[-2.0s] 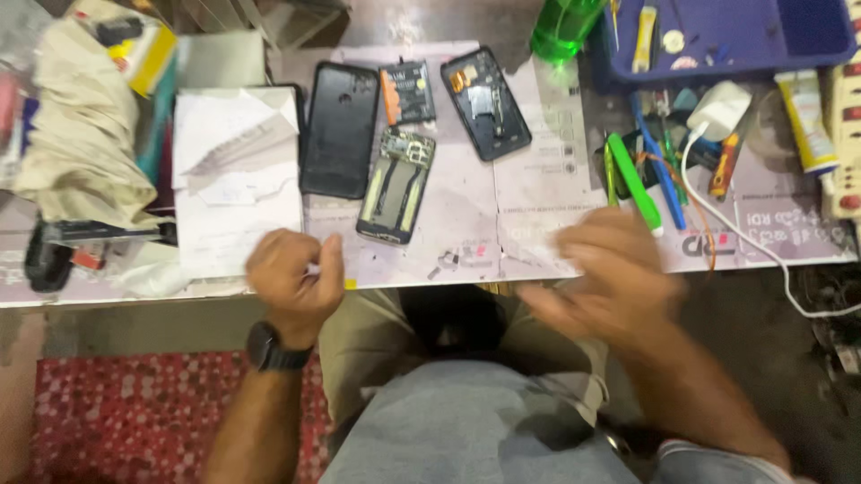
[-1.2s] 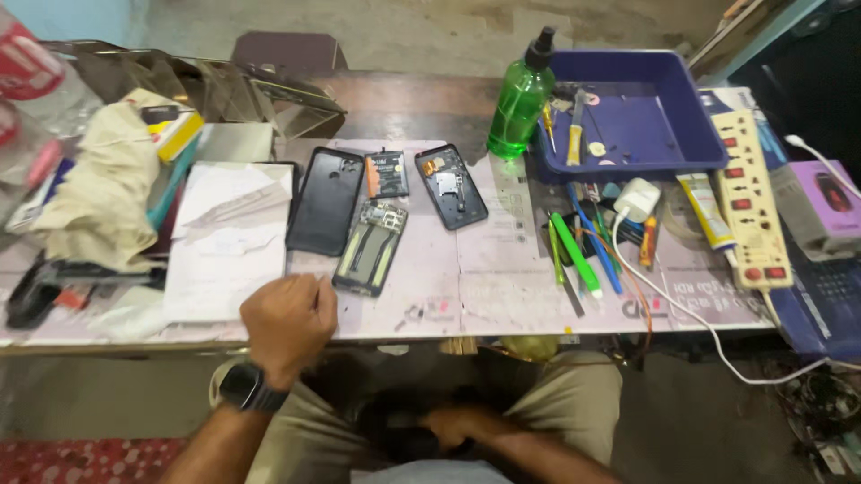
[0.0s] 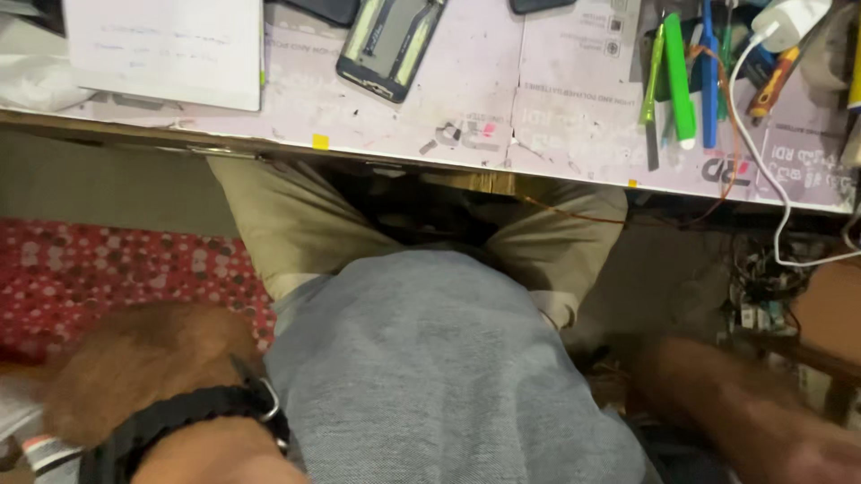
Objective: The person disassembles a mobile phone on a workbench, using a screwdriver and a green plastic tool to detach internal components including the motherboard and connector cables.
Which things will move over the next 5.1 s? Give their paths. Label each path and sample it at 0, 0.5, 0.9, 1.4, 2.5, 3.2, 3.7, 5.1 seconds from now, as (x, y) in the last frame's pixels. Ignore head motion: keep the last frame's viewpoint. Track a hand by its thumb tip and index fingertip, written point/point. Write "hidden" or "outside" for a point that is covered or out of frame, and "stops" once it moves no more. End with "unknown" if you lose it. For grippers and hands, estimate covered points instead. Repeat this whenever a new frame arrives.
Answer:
opened phone chassis with motherboard: (394, 30) (394, 30) (394, 30) (394, 30) (394, 30) (394, 30) outside (422, 43)
yellow-green precision screwdriver: (652, 75) (652, 75) (652, 75) (652, 75) (478, 94) (490, 85) (438, 90) (427, 66)
right hand: (669, 394)/(664, 365) (626, 345)/(626, 329) (476, 204)/(476, 198) (643, 154)/(666, 140) (497, 161)/(504, 137) (517, 143)/(559, 86) (480, 150)/(518, 89) (461, 140)/(457, 116)

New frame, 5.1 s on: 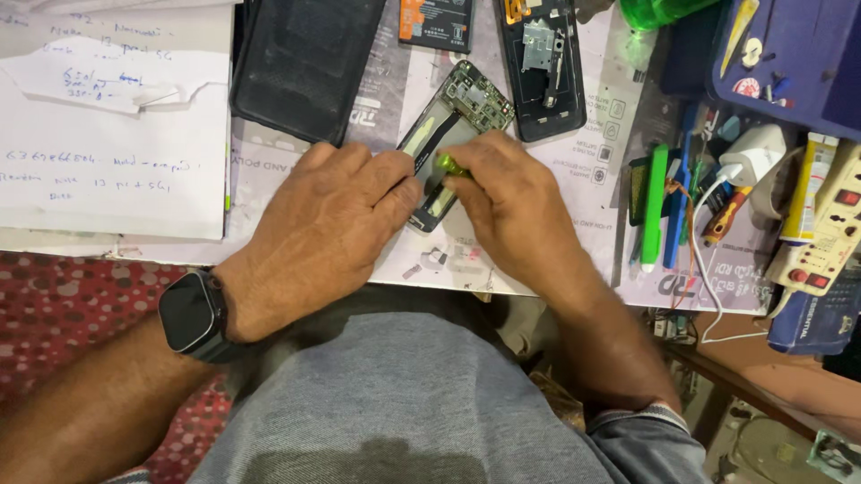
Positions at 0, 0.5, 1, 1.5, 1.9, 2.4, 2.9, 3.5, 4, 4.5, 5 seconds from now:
yellow-green precision screwdriver: (445, 165) (527, 231) (500, 221) (501, 217) (460, 235) (456, 242) (477, 223) (467, 244) stops
left hand: (400, 214)/(413, 187) (399, 215)/(414, 196) (404, 212)/(416, 195) (403, 213)/(416, 195) (403, 212)/(413, 195) (401, 212)/(411, 192) (395, 203)/(408, 188) (398, 208)/(404, 168) (397, 212)/(402, 152) stops
right hand: (447, 178)/(446, 153) (504, 240)/(520, 213) (499, 232)/(564, 201) (500, 228)/(566, 195) (461, 275)/(487, 247) (469, 272)/(481, 263) (488, 232)/(521, 214) (467, 270)/(500, 258) (485, 267)/(507, 255) (475, 274)/(505, 254) (482, 256)/(505, 240)

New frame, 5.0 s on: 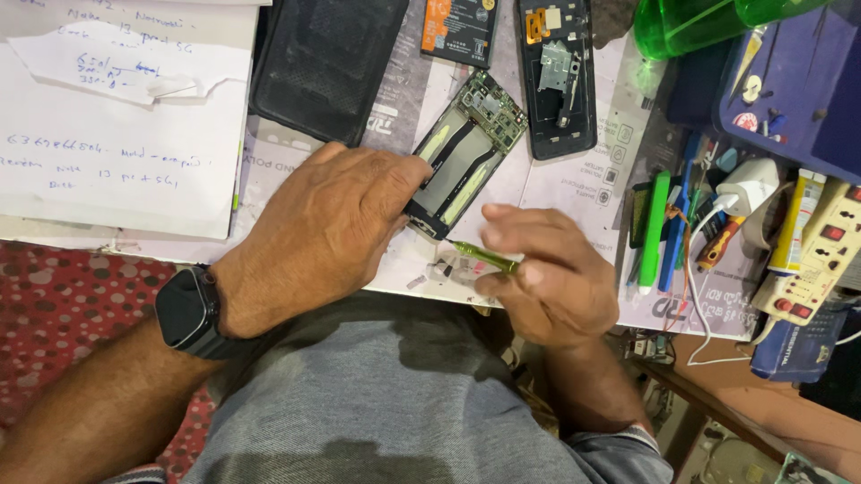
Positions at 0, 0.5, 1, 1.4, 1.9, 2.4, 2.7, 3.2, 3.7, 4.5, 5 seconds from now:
opened phone chassis with motherboard: (461, 153) (464, 151) (464, 151) (462, 150) (459, 145) (461, 144) (462, 142) (476, 139) (491, 132) (464, 139) (483, 171)
yellow-green precision screwdriver: (484, 255) (482, 253) (499, 242) (498, 237) (539, 212) (520, 187) (535, 202) (587, 188) stops
green plastic utility knife: (654, 231) (654, 231) (654, 231) (654, 231) (654, 231) (654, 231) (654, 231) (664, 211) (583, 228) (587, 191) (543, 243)
left hand: (403, 215)/(419, 166) (404, 214)/(421, 165) (403, 211)/(418, 174) (403, 210)/(417, 174) (390, 214)/(413, 180) (381, 207)/(409, 194) (377, 205)/(408, 198) (396, 206)/(428, 194) (445, 220)/(431, 152) (461, 197)/(415, 136) (469, 169)/(435, 159)
right hand: (492, 269)/(521, 255) (489, 276)/(510, 247) (511, 248)/(550, 224) (513, 245)/(560, 219) (516, 223)/(551, 193) (498, 205)/(517, 184) (526, 223)/(544, 201) (650, 241)/(680, 222) (588, 244)/(587, 217) (570, 211)/(589, 195) (551, 286)/(542, 232)

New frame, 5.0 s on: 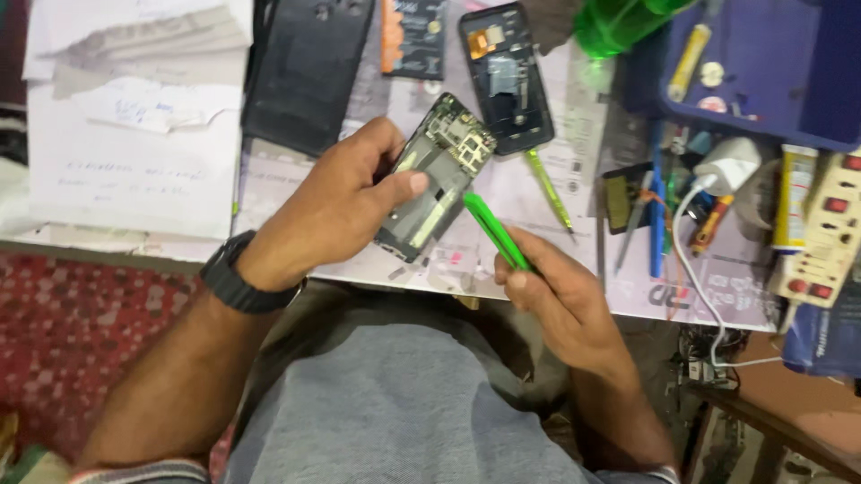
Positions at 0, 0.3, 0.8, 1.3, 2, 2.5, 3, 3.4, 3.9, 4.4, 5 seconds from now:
opened phone chassis with motherboard: (430, 179) (413, 188) (422, 196) (420, 190) (418, 179) (412, 182) stops
green plastic utility knife: (503, 241) (481, 265) (474, 265) (468, 240) (471, 264) (471, 269) (469, 274) (467, 270) (484, 245) (465, 267) (464, 275)
left hand: (421, 178)/(393, 173) (409, 180)/(399, 169) (397, 261)/(370, 187) (400, 269)/(360, 192) (405, 259)/(368, 186) (400, 260)/(360, 185) (402, 264)/(356, 187) (405, 266)/(357, 189) (403, 269)/(357, 194) (399, 270)/(357, 199) (397, 262)/(356, 196)
right hand: (515, 280)/(503, 231) (505, 301)/(488, 253) (495, 290)/(486, 258) (496, 274)/(484, 247) (442, 251)/(446, 229) (441, 262)/(444, 241) (437, 265)/(440, 246) (432, 262)/(435, 244) (453, 244)/(449, 236) (422, 258)/(414, 238) (411, 250)/(421, 239)

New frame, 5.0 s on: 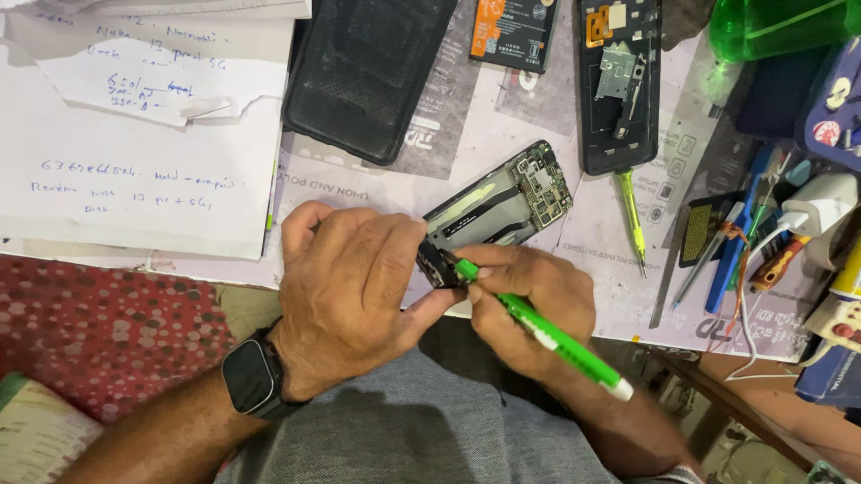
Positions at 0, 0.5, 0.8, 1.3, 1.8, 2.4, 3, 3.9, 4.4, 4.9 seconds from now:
yellow-green precision screwdriver: (634, 219) (634, 219) (634, 219) (634, 219) (634, 219) (634, 219) (634, 219) (634, 219) (634, 219) (650, 212)
green plastic utility knife: (542, 329) (556, 305) (566, 263) (562, 238) (565, 236) (553, 327) (567, 246) (598, 299) (599, 246) (599, 246)
left hand: (452, 290)/(420, 220) (451, 291)/(420, 222) (455, 295)/(424, 222) (460, 299)/(418, 221) (458, 295)/(424, 218) (458, 286)/(420, 221) (460, 295)/(420, 221) (463, 275)/(445, 199) (485, 270)/(462, 188) (491, 251)/(459, 216)
right hand: (473, 282)/(492, 277) (484, 271)/(493, 265) (497, 251)/(502, 246) (496, 239)/(502, 234) (496, 239)/(499, 235) (479, 283)/(493, 277) (493, 245)/(503, 244) (599, 262)/(588, 250) (680, 233)/(698, 213) (653, 240)/(678, 208)

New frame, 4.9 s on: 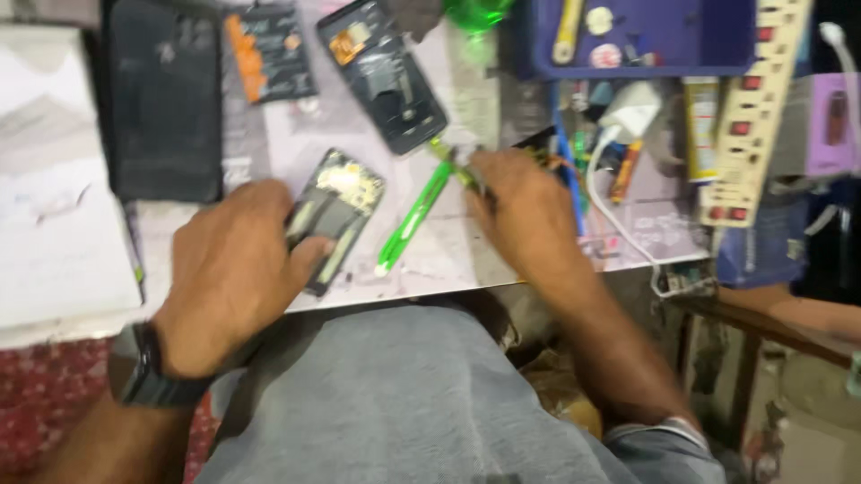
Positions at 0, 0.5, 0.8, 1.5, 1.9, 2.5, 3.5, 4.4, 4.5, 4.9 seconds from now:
opened phone chassis with motherboard: (330, 219) (299, 224) (290, 201) (290, 194) (293, 201) (292, 209) (292, 216) (306, 230) stops
yellow-green precision screwdriver: (461, 173) (526, 90) (467, 255) (391, 250) (343, 303) (357, 296) (337, 303) (330, 306) (322, 311) (328, 303)
left hand: (328, 250)/(287, 229) (291, 221)/(312, 213) (262, 215)/(308, 166) (259, 169)/(318, 186) (259, 176)/(320, 193) (259, 183)/(320, 195) (240, 167)/(328, 205) (251, 171)/(332, 224) stops
right hand: (475, 196)/(475, 162) (555, 117)/(556, 117) (437, 264)/(451, 233) (350, 264)/(440, 188) (343, 300)/(376, 270) (351, 290)/(386, 272) (340, 302)/(376, 281) (328, 299)/(363, 288) (323, 298)/(352, 293) (328, 292)/(359, 280)

